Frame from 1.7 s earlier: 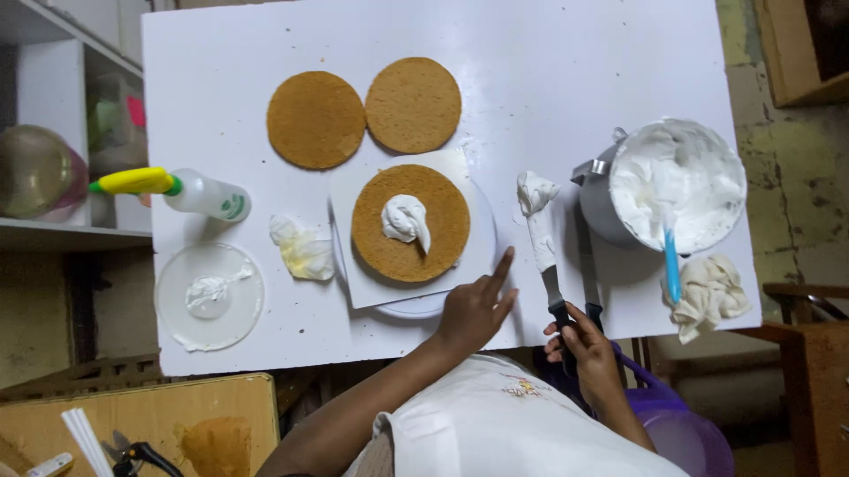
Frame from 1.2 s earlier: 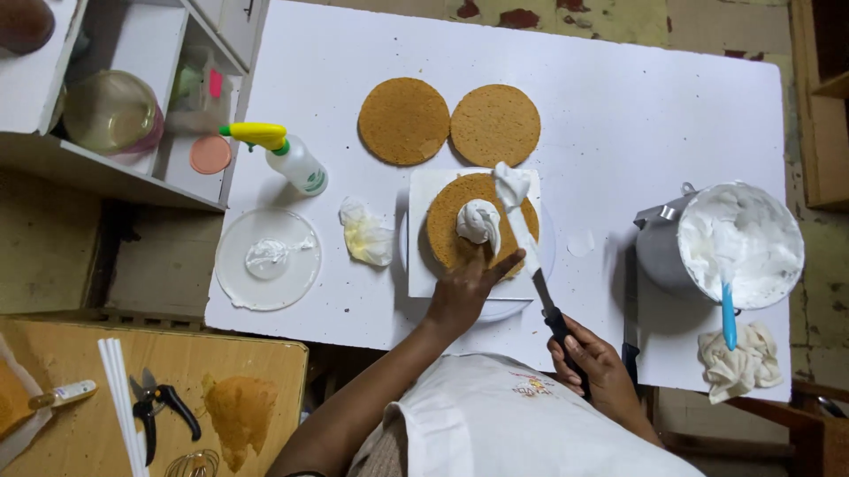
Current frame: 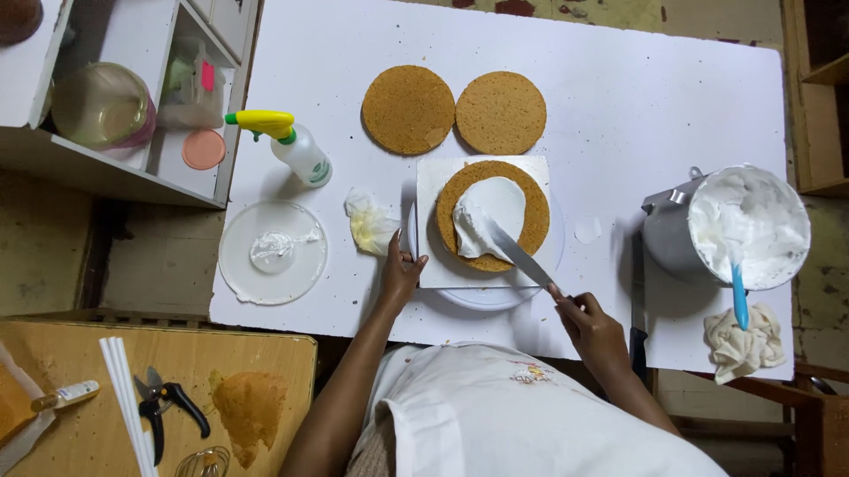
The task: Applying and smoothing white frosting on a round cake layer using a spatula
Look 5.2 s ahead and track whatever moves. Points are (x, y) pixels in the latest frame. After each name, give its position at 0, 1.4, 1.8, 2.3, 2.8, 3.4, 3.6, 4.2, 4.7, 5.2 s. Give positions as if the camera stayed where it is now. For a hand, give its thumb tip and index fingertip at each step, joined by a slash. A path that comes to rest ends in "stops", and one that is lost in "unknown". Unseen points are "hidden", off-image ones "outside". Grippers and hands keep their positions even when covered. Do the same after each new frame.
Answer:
black-handled metal icing spatula: (544, 280) (586, 245) (530, 287) (540, 284) (558, 264) (516, 247) (548, 278) (554, 257) (573, 245) (563, 248)
right hand: (563, 308)/(556, 298) (589, 279)/(588, 270) (538, 312)/(537, 305) (564, 304)/(557, 301) (565, 298)/(565, 293) (532, 275)/(533, 268) (567, 305)/(563, 300) (568, 288)/(558, 273) (577, 279)/(576, 274) (572, 283)/(563, 268)

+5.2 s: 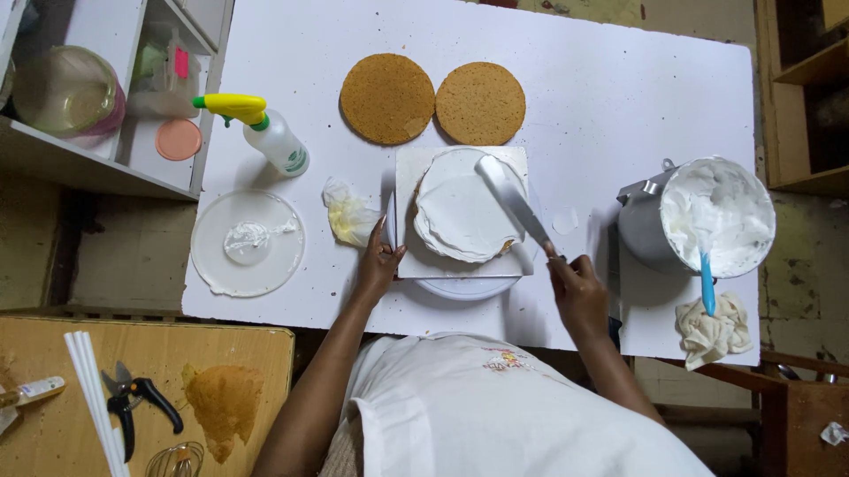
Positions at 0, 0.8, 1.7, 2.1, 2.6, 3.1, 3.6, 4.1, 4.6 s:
black-handled metal icing spatula: (540, 236) (509, 263) (564, 297) (574, 305) (584, 294) (565, 277) (559, 289) (565, 252) (504, 210)
lighter round cake layer: (480, 103) (480, 103) (479, 105) (481, 94) (500, 94) (472, 198) stops
left hand: (401, 247)/(381, 219) (402, 246)/(382, 219) (453, 100)/(450, 109) (474, 79)/(463, 80) (489, 100)/(463, 70) (469, 212)/(434, 172) (474, 218)/(464, 176) (513, 254)/(495, 197) (516, 271)/(534, 257)
right hand: (549, 270)/(540, 256) (532, 286)/(531, 281) (574, 325)/(573, 304) (584, 338)/(582, 321) (591, 327)/(590, 307) (578, 315)/(575, 298) (572, 324)/(567, 307) (581, 294)/(575, 271) (701, 285)/(728, 256)

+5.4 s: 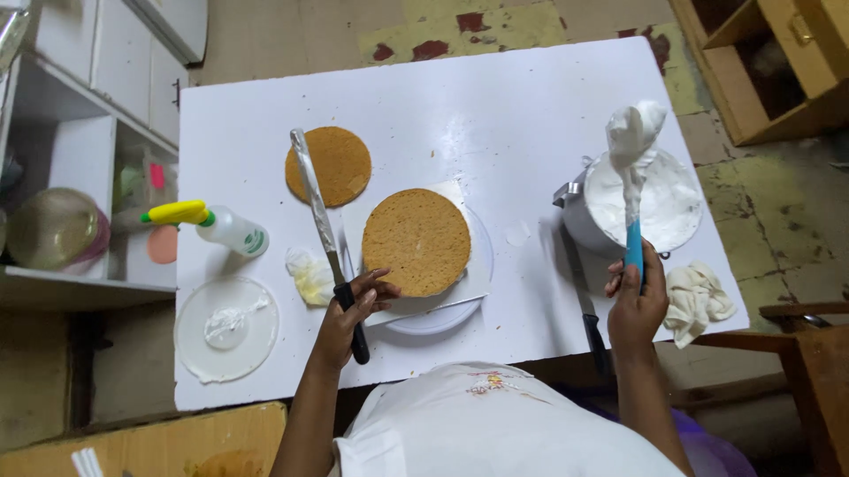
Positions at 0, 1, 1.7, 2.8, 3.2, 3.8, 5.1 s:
black-handled metal icing spatula: (329, 248) (393, 223) (465, 231) (479, 278) (466, 287) (499, 252) (481, 287)
blue-handled spatula: (633, 225) (643, 250) stops
left hand: (373, 291)/(385, 268) (447, 301)/(432, 253) (298, 243)/(290, 232) (372, 301)/(363, 295) stops
right hand: (634, 266)/(637, 240) (460, 308)/(440, 286) (475, 290)/(474, 269) (503, 305)/(499, 296) (489, 321)/(474, 303) (508, 288)/(503, 276) (500, 310)/(498, 306)

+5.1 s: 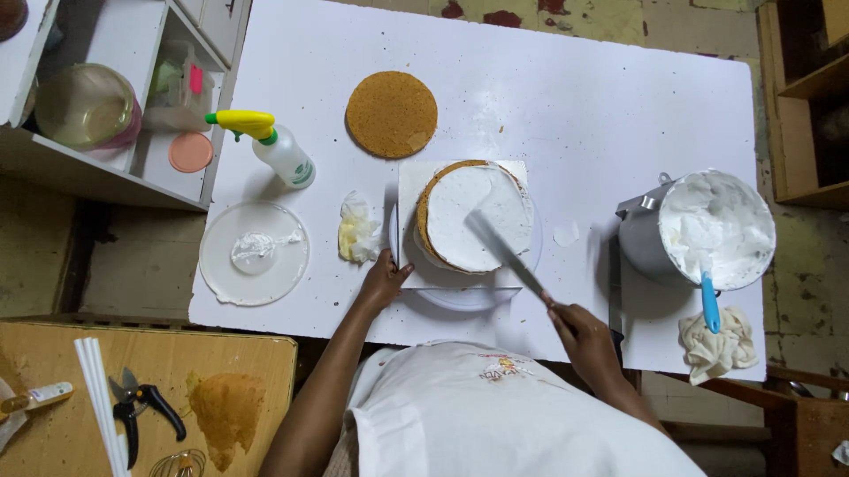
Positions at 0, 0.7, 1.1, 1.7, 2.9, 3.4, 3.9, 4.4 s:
black-handled metal icing spatula: (532, 284) (555, 254) (522, 229) (554, 303) (593, 304) (581, 304) (578, 302) (575, 296)
darker round cake layer: (391, 114) (391, 114) (391, 114) (391, 114) (476, 210) stops
left hand: (408, 265)/(398, 258) (410, 264)/(399, 258) (412, 270)/(398, 259) (363, 125)/(347, 137) (446, 197)/(429, 164) (455, 203)/(446, 173) (503, 218)/(506, 171) (512, 241)/(513, 186)
right hand: (547, 312)/(544, 306) (567, 288)/(556, 275) (540, 258)/(530, 246) (568, 342)/(568, 320) (603, 342)/(601, 323) (592, 342)/(589, 324) (586, 341)/(584, 321) (575, 334)/(576, 310)

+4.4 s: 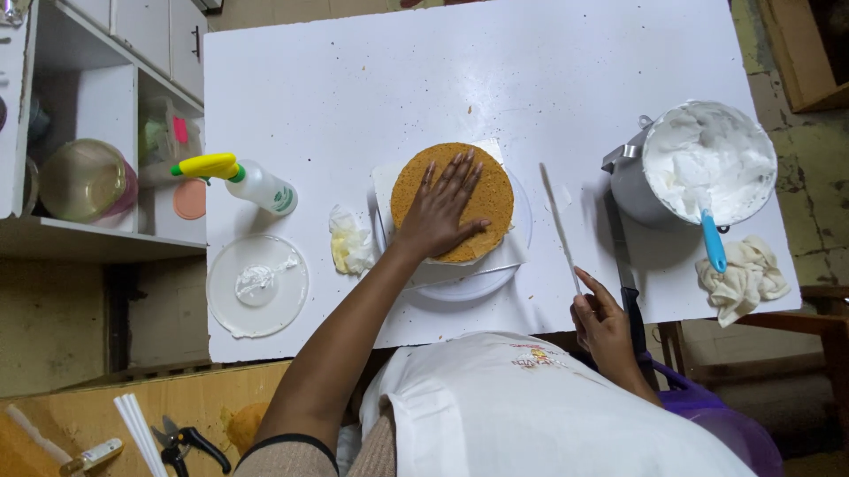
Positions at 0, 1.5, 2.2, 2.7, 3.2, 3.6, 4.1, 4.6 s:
black-handled metal icing spatula: (570, 261) (544, 154) (406, 157) (416, 234) (409, 255) (380, 207) (381, 176) (433, 259)
darker round cake layer: (452, 203) (452, 203) (442, 207) (449, 211) (434, 231) (432, 225) (440, 214) (443, 204)
square white cake board: (447, 215) (467, 217) (434, 217) (441, 223) (428, 241) (432, 238) (433, 224) (429, 213)
round white cake turntable: (454, 227) (473, 233) (446, 233) (446, 226) (428, 238) (433, 230) (441, 228) (431, 230)
left hand: (492, 220)/(483, 164) (398, 249)/(404, 247) (403, 277)/(402, 270) (405, 288)/(418, 291) (339, 240)/(355, 221) (376, 264)/(396, 277) (375, 282)/(411, 275) (352, 241)/(368, 231)
right hand: (577, 299)/(574, 274) (543, 176)/(540, 171) (417, 134)/(420, 137) (421, 235)/(405, 232) (407, 258)/(405, 256) (371, 216)/(385, 207) (380, 182)/(384, 187) (433, 272)/(437, 266)

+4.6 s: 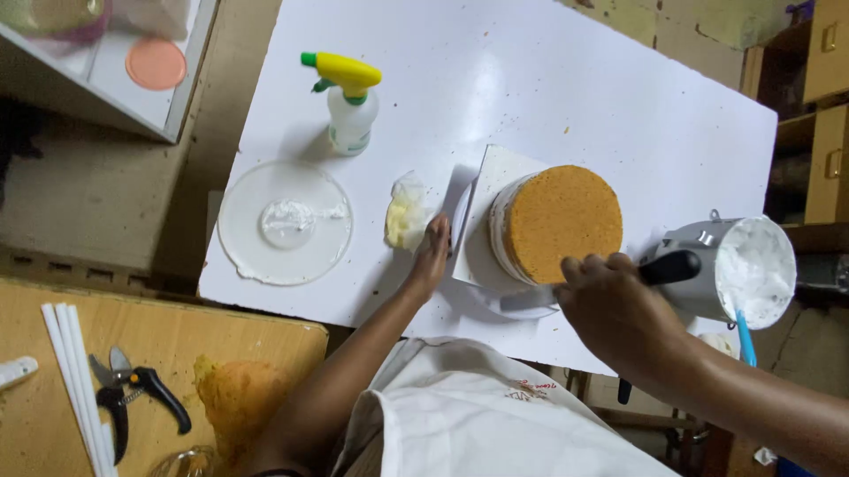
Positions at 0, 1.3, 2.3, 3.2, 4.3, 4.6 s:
black-handled metal icing spatula: (584, 289) (652, 267) (630, 256) (672, 247) (722, 238) (570, 229)
blue-handled spatula: (743, 329) (743, 329) (743, 329) (762, 329) (791, 330) (734, 314)
darker round cake layer: (564, 225) (588, 232) (580, 225) (584, 237) stops
square white cake board: (524, 223) (569, 238) (557, 232) (558, 241) stops
left hand: (440, 221)/(442, 212) (561, 221)/(514, 198) (567, 228)/(517, 203) (675, 326)/(659, 339) (726, 335)/(720, 336) (607, 312)/(602, 314)
right hand: (582, 303)/(585, 298) (616, 293)/(622, 296) (598, 285)/(601, 283) (726, 328)/(771, 309) (764, 356)/(773, 340) (722, 341)/(722, 324)

